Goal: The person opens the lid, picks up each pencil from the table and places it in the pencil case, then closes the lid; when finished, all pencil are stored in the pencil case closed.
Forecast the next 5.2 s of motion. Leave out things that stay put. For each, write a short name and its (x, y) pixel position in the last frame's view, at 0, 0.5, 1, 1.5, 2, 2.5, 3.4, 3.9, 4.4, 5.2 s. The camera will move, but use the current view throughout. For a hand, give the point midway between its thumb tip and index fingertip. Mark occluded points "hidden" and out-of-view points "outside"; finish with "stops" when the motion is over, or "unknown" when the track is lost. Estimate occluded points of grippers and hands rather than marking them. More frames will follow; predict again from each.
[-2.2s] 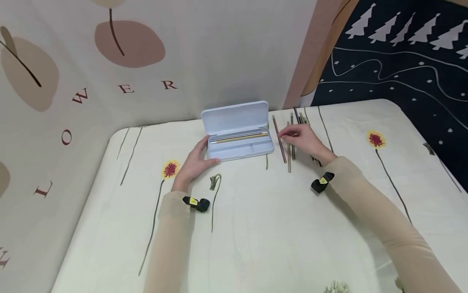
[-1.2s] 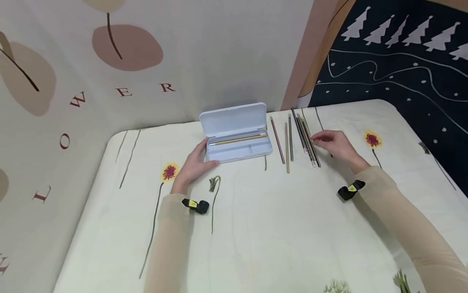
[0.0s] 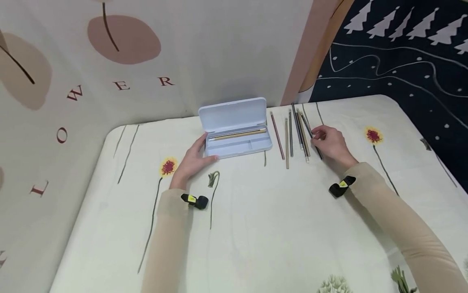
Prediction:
dark blue pencil: (312, 137) (316, 135) (306, 132) (292, 133) (284, 134) (274, 136) (249, 135) (240, 135) (239, 137) (241, 140)
right hand: (307, 136) (312, 133) (308, 134) (298, 135) (287, 135) (274, 136) (255, 134) (244, 134) (240, 136) (253, 128)

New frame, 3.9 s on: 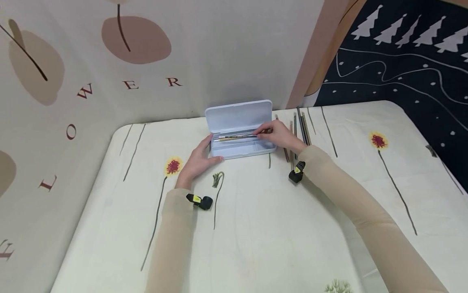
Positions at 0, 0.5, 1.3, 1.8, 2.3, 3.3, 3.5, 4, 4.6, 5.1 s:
right hand: (250, 135) (245, 137) (258, 130) (280, 127) (296, 130) (307, 136) stops

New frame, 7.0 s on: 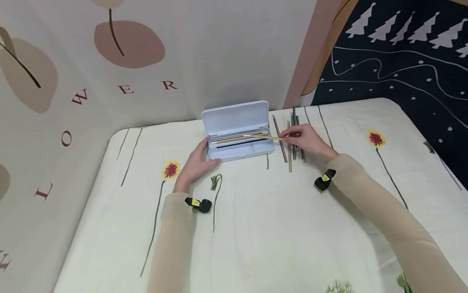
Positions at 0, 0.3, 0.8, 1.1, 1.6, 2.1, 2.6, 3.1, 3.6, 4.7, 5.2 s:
gold pencil: (271, 138) (261, 137) (249, 137) (244, 138) stops
right hand: (277, 137) (269, 136) (257, 136) (251, 136) (242, 137) (241, 136) (247, 136) (254, 138) (270, 139) (300, 136) (298, 139)

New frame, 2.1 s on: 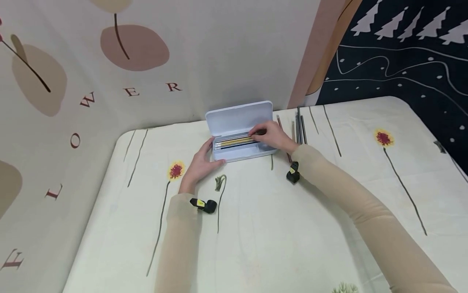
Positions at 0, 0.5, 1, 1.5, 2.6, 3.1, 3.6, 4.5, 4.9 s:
dark gray pencil: (303, 135) (303, 135) (303, 135) (303, 135) (303, 135) (303, 135) (308, 142) (317, 136) (321, 135)
right hand: (245, 136) (251, 136) (258, 138) (274, 140) (305, 136) (302, 139) (299, 138) (314, 135) (318, 134)

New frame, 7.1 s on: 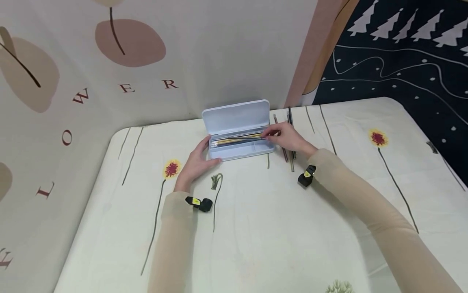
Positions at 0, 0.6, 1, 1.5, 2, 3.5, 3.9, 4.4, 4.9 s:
dark gray pencil: (252, 138) (242, 139) stops
dark navy pencil: (291, 117) (291, 117) (291, 117) (291, 117) (291, 117) (298, 134) (303, 135) (306, 130) (287, 134)
right hand: (258, 137) (244, 137) (240, 139) (242, 137) (262, 134) (292, 133) (299, 133) (305, 132) (290, 134)

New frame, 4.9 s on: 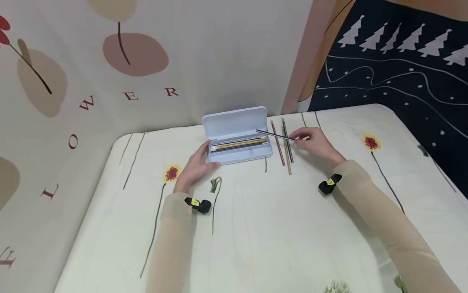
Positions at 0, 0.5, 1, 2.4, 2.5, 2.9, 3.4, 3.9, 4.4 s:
dark navy pencil: (282, 137) (261, 139) (243, 139) (238, 141) stops
right hand: (287, 138) (267, 137) (254, 137) (268, 127) (273, 127) (283, 132) (280, 136) stops

